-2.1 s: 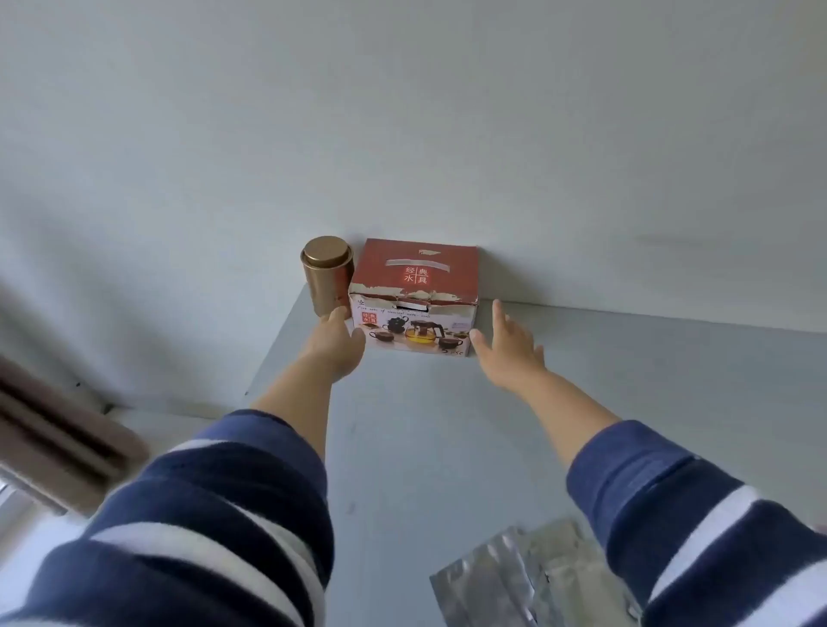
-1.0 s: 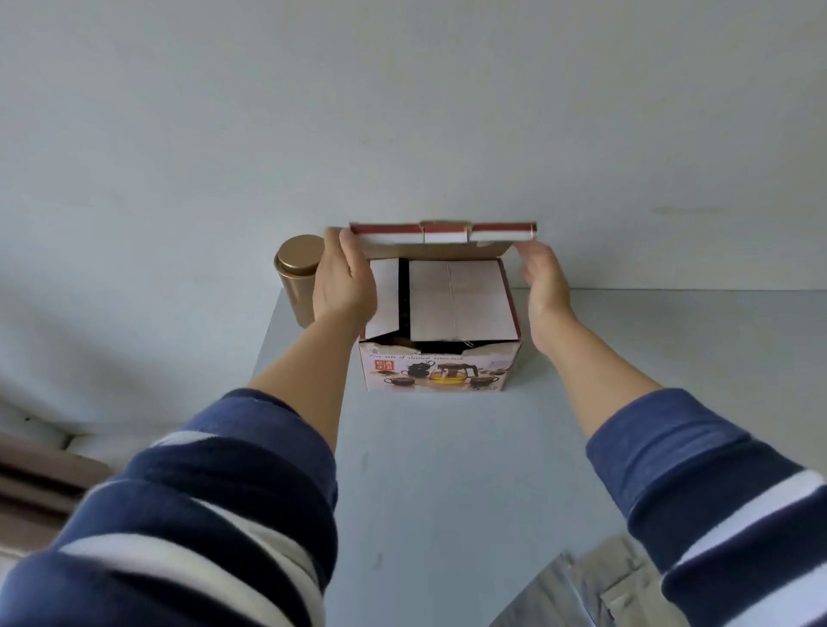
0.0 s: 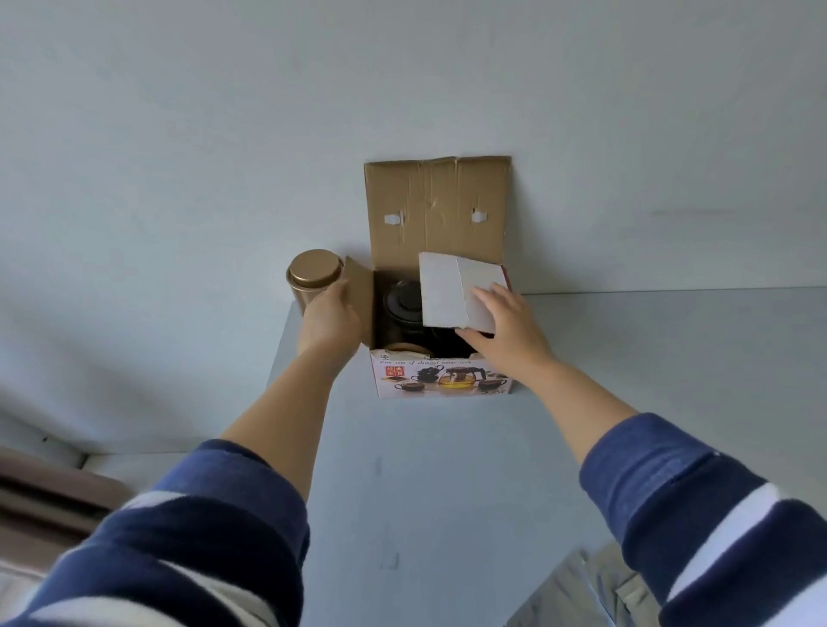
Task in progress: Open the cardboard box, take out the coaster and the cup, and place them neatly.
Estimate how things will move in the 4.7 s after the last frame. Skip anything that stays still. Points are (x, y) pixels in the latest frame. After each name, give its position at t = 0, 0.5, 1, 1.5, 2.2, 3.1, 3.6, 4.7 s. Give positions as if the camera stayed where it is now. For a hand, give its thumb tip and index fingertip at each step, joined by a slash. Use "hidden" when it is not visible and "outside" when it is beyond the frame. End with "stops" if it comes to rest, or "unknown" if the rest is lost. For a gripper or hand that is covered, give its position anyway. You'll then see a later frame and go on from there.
red cardboard tea-set box: (439, 323) (446, 327) (448, 328) (461, 331) (449, 332) stops
round wooden coaster: (407, 348) (407, 348) (407, 348) (407, 348) hidden (452, 354) (523, 280) (668, 304)
round wooden coaster: hidden (480, 292) (480, 292) (490, 294) (483, 293) (484, 289) (595, 287) (719, 301)
left hand: (340, 303)/(341, 275) (365, 326)/(357, 320) (378, 332)/(364, 325) (420, 320)/(401, 310) (424, 357)/(405, 359) (465, 343)/(406, 321) (555, 291)/(475, 274) (685, 322)/(644, 313)
right hand: (459, 323)/(477, 282) (537, 336)/(542, 343) (512, 325)/(520, 301) (501, 306)/(503, 270) (471, 315)/(482, 286) (474, 307)/(489, 278) (582, 310)/(609, 281) (710, 316)/(739, 291)

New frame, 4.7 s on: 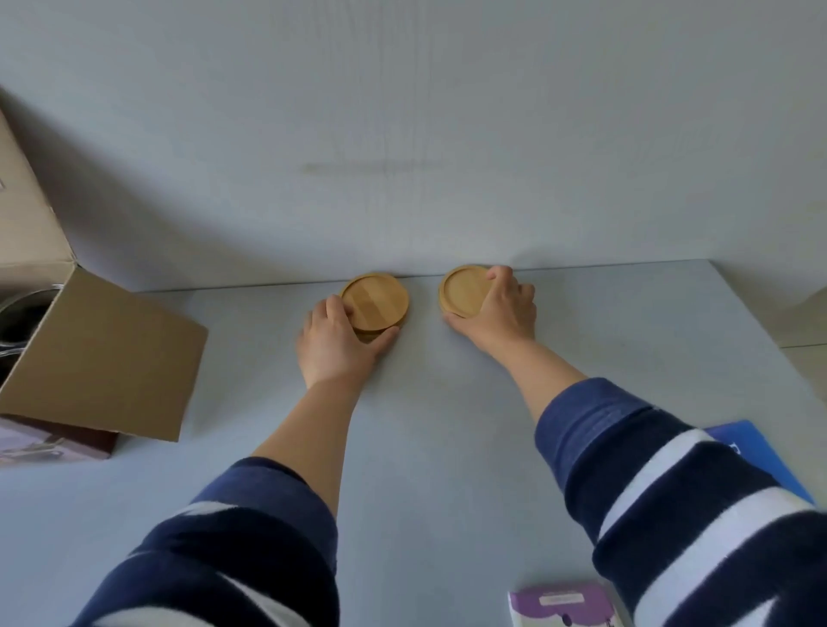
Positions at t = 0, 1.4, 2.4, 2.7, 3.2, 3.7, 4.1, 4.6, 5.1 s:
round wooden coaster: (375, 301) (373, 389) stops
round wooden coaster: (468, 291) (502, 380) stops
round wooden coaster: (375, 328) (373, 306) stops
glass cup with black handle: (18, 379) (18, 379) outside outside (110, 234) (365, 276) (373, 284) stops
glass cup with black handle: (46, 316) (46, 316) (24, 313) outside (292, 226) (473, 274) (481, 279) stops
left hand: (394, 326)/(349, 313) (173, 324)/(134, 287) (23, 392)/outside outside (138, 263)/(83, 227) (387, 290)/(345, 266) (396, 292)/(338, 260) (105, 291)/(93, 258) outside
right hand: (444, 313)/(488, 277) (351, 350)/(377, 304) outside/(90, 292) outside/(52, 228) (236, 218)/(335, 215) (441, 268)/(500, 266) (447, 273)/(516, 267) (260, 268)/(284, 231) outside/(27, 306)

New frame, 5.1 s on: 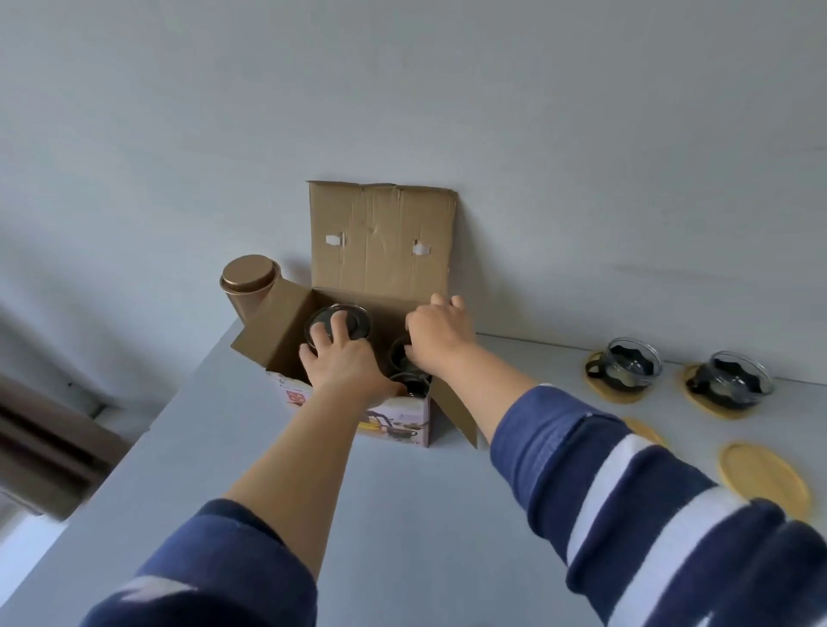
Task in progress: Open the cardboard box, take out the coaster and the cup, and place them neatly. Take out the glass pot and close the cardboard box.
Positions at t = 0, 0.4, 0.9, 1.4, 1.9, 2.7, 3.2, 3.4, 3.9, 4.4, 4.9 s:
glass cup with black handle: (411, 385) (412, 384) (408, 371) (405, 358) (580, 347) (668, 451) (653, 450) stops
glass cup with black handle: (403, 353) (403, 341) (402, 324) (519, 315) (721, 395) (771, 467) (788, 469) stops
glass teapot with black lid: (339, 330) (339, 330) (339, 330) (339, 330) (339, 330) (339, 330) (339, 330) (339, 333) (338, 340) (342, 335) (498, 290)
left hand: (402, 385)/(367, 358) (402, 384)/(391, 374) (395, 392)/(388, 389) (434, 372)/(380, 364) (594, 372)/(536, 325) (693, 478)/(637, 418) (532, 352)/(493, 317) (428, 349)/(391, 310) (343, 396)/(287, 316) (337, 397)/(289, 321) (338, 394)/(286, 323)
right hand: (404, 338)/(412, 329) (404, 345)/(413, 339) (382, 332)/(409, 292) (496, 315)/(537, 280) (698, 394)/(748, 372) (753, 468)/(804, 443) (632, 402)/(652, 360) (520, 372)/(541, 339) (332, 361)/(350, 377) (350, 347)/(362, 369) (509, 297)/(520, 317)

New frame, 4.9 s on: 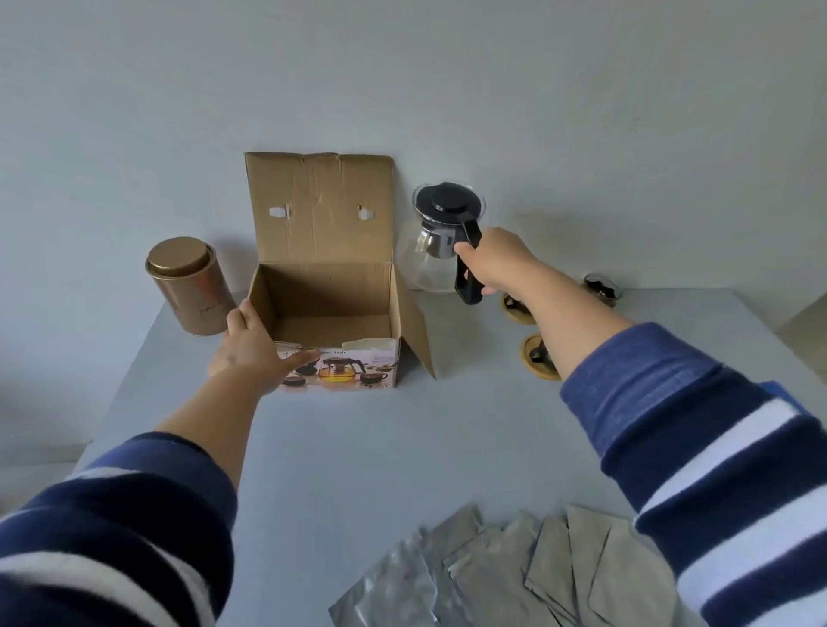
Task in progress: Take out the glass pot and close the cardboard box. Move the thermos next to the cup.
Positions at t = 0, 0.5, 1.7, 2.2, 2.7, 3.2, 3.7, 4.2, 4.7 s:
red cardboard tea-set box: (328, 321) (328, 321) (300, 318) (301, 314) (311, 310) (312, 305) (317, 303) (321, 301) (327, 296)
glass teapot with black lid: (446, 239) (477, 292) stops
left hand: (319, 352)/(249, 297) (319, 351)/(251, 300) (233, 326)/(235, 303) (244, 322)/(238, 298) (242, 315)/(236, 293) (253, 300)/(247, 291) (254, 302)/(238, 276) (256, 312)/(236, 287) (226, 439)/(189, 372)
right hand: (461, 240)/(468, 257) (486, 299)/(497, 312) (411, 305)/(407, 303) (307, 317)/(319, 303) (332, 203)/(372, 188) (353, 293)/(350, 268) (365, 297)/(353, 280) (364, 302)/(354, 287) (160, 275)/(176, 227)

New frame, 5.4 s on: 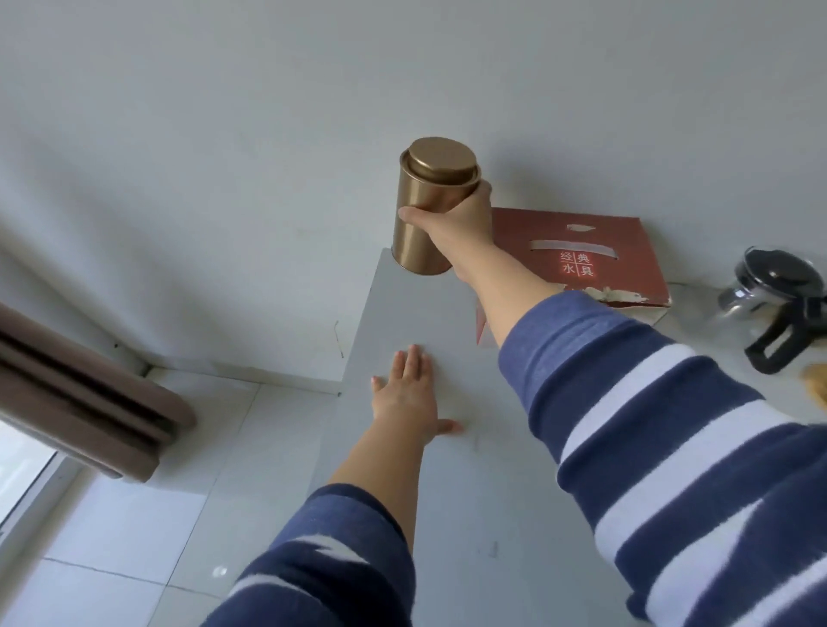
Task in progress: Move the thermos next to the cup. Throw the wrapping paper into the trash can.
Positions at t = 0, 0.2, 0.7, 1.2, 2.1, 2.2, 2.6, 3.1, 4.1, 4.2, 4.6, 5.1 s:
gold cylindrical thermos: (433, 207) (503, 168) outside outside outside outside stops
bunch of silver foil wrappers: (701, 626) (701, 626) (701, 626) (701, 626) (701, 626) (701, 626) (701, 626) outside outside outside hidden hidden
left hand: (460, 425)/(419, 347) (459, 414)/(429, 354) (752, 467)/(739, 428) outside/(817, 407) outside/(807, 413) outside/(810, 412) outside/(809, 411) outside/(630, 571) outside outside outside outside
right hand: (400, 209)/(460, 182) (470, 163)/(535, 147) outside outside outside outside outside outside outside outside outside unknown

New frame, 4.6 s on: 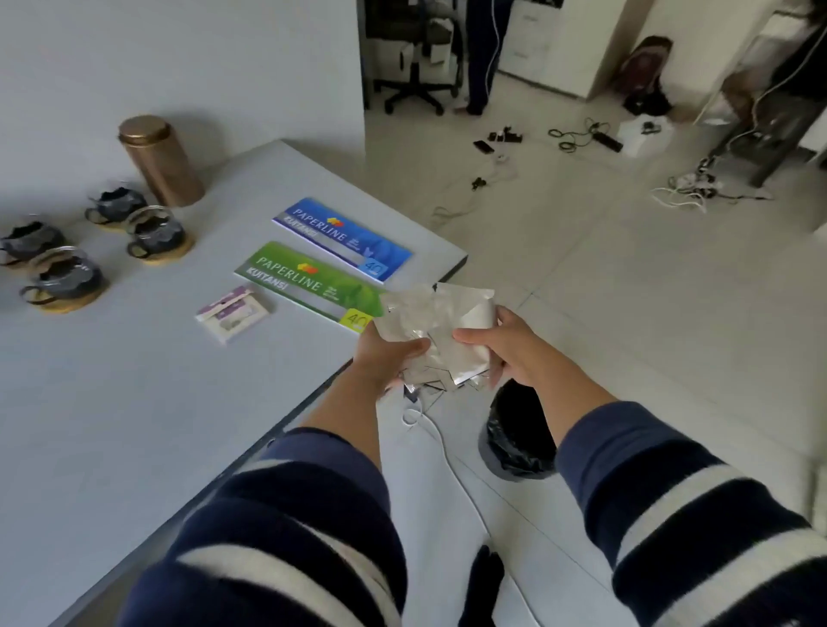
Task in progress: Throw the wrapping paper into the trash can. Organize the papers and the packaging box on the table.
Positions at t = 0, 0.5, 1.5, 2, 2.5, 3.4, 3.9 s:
bunch of silver foil wrappers: (437, 336) (586, 358) (560, 384) hidden hidden hidden hidden
small purple and white packet: (233, 314) (233, 314) (233, 314) (259, 304) (242, 302) (268, 242) (260, 178)
green Paperline receipt book: (314, 287) (314, 287) (314, 287) (314, 287) (329, 302) (314, 279) (306, 221)
blue Paperline receipt book: (342, 238) (342, 238) (342, 238) (342, 238) (342, 238) (349, 246) (328, 202)
left hand: (434, 344)/(412, 327) (577, 354)/(518, 320) (406, 217)/(383, 208) (252, 295)/(254, 286) (247, 287)/(231, 309) (243, 232)/(246, 238) (237, 169)/(240, 177)
right hand: (450, 337)/(471, 316) (592, 348)/(628, 336) (458, 220)/(470, 197) (310, 273)/(317, 251) (309, 291)/(331, 246) (338, 241)/(355, 215) (312, 191)/(310, 196)

